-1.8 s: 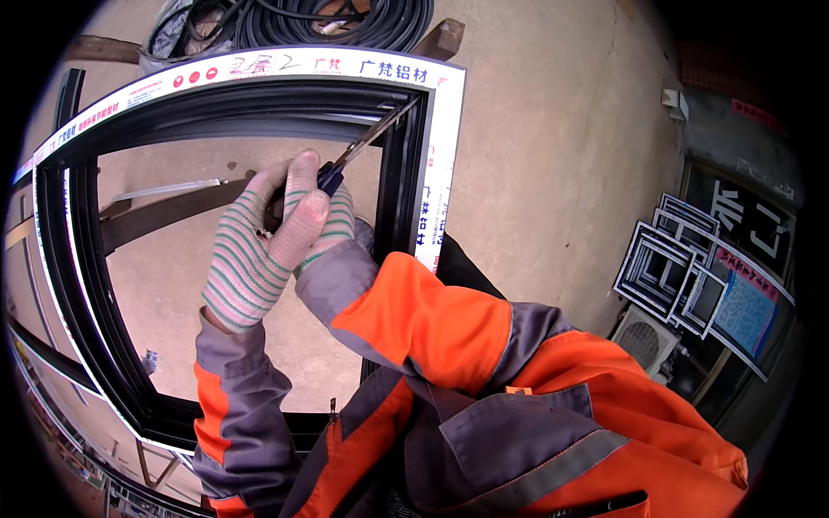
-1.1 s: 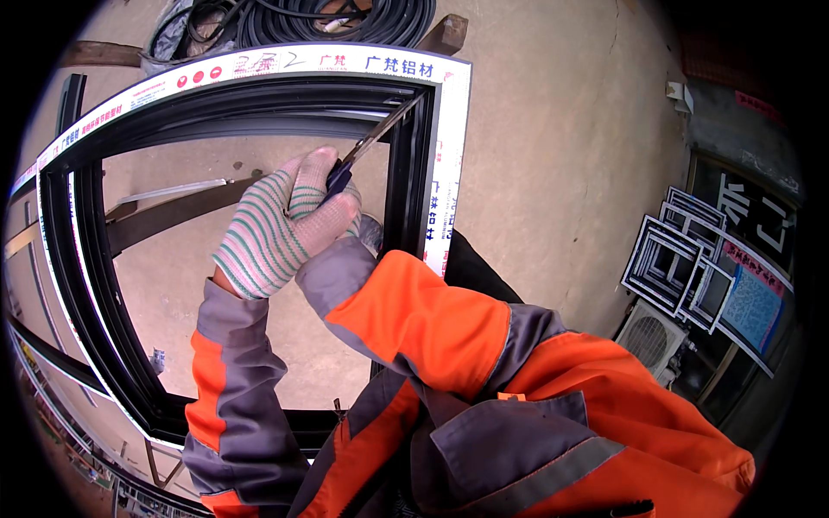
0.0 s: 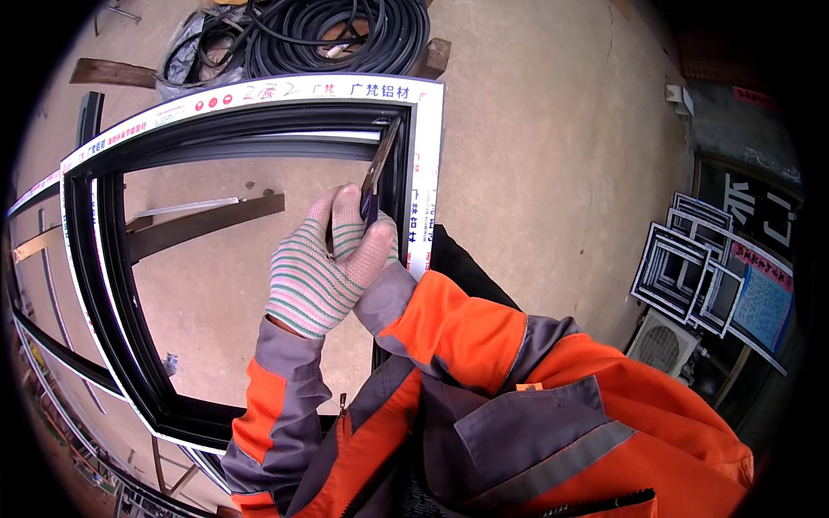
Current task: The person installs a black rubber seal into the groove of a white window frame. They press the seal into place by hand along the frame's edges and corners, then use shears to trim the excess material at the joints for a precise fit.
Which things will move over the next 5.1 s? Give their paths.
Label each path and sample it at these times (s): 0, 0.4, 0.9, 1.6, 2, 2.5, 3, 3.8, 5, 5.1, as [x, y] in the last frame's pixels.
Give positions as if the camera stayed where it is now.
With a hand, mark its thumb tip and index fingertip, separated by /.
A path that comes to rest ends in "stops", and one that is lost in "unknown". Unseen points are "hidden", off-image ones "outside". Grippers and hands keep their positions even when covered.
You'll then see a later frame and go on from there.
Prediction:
large shears with dark handles: [372, 181] [383, 188] [446, 201] [525, 148] [532, 117] [490, 27] [450, 5] [383, 13] [268, 223] [267, 263]
left hand: [387, 228]/[343, 190] [317, 224]/[313, 201] [382, 173]/[370, 150] [398, 140]/[383, 141] [366, 307]/[364, 299] [441, 199]/[388, 183] [435, 176]/[403, 173] [439, 150]/[406, 155] [416, 359]/[392, 366] [414, 375]/[384, 382]
right hand: [327, 234]/[318, 247] [357, 194]/[342, 245] [421, 232]/[420, 268] [504, 165]/[508, 194] [515, 124]/[521, 167] [452, 34]/[458, 70] [408, 29]/[421, 49] [365, 47]/[388, 58] [306, 249]/[309, 236] [310, 280]/[311, 266]

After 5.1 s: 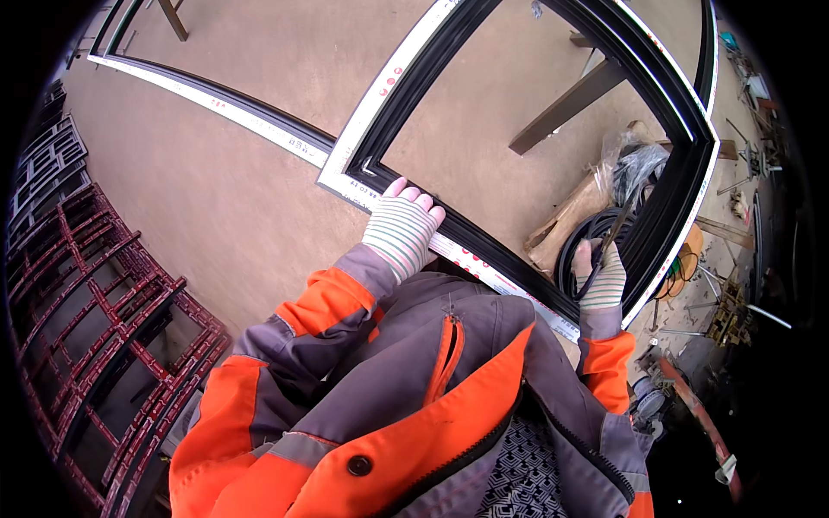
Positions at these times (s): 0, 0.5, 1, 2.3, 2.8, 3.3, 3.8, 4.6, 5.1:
large shears with dark handles: [610, 237] [492, 178] [439, 173] [410, 173] [411, 174] [415, 173] [415, 173] [425, 177] [417, 169]
left hand: [430, 250]/[437, 218] [360, 212]/[332, 200] [394, 196]/[354, 188] [399, 208]/[346, 192] stops
right hand: [580, 244]/[583, 249] [487, 203]/[491, 191] [444, 196]/[467, 188] [414, 199]/[445, 187] [416, 196]/[445, 187] [420, 192]/[444, 184] [421, 188]/[441, 178] [431, 184]/[444, 173] [429, 169]/[433, 161]

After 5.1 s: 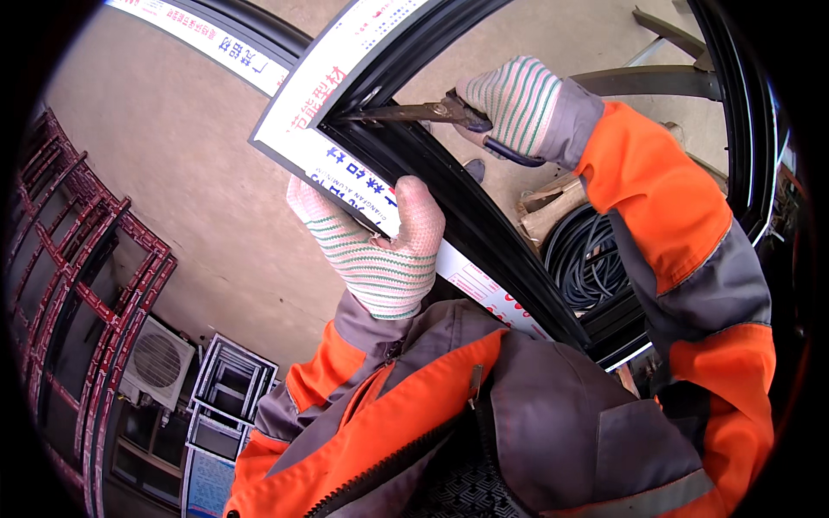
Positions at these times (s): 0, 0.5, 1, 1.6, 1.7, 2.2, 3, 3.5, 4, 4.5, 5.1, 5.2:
large shears with dark handles: [443, 113] [453, 134] [464, 137] [472, 143] [465, 140] [466, 138] [472, 138] [442, 124] [459, 134] stops
left hand: [407, 185]/[321, 148] [397, 179]/[333, 146] [392, 168]/[338, 145] [409, 180]/[323, 144] [409, 183]/[322, 145] [412, 183]/[320, 145] [407, 185]/[321, 148] [404, 190]/[319, 152] [405, 183]/[317, 148] [405, 190]/[316, 152] [401, 183]/[314, 148] [401, 183]/[316, 150]
right hand: [463, 119]/[470, 105] [462, 158]/[474, 151] [466, 157]/[494, 150] [483, 160]/[490, 153] [469, 164]/[477, 152] [463, 161]/[490, 157] [475, 160]/[488, 144] [453, 135]/[462, 123] [468, 151]/[487, 138] [459, 152]/[479, 138] [467, 149]/[480, 133] [460, 149]/[473, 131]

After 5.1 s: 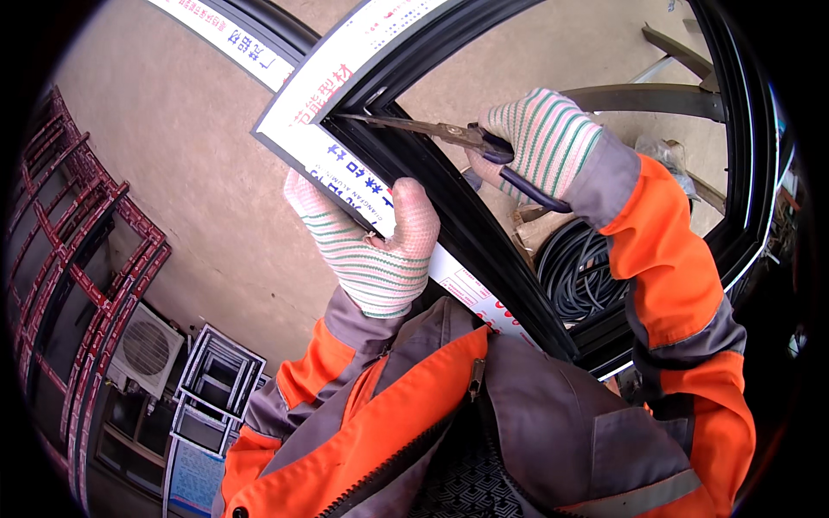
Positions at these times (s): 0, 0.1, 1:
large shears with dark handles: [460, 135] [459, 135] [486, 138]
right hand: [468, 155]/[482, 140] [461, 154]/[475, 137] [488, 180]/[510, 156]

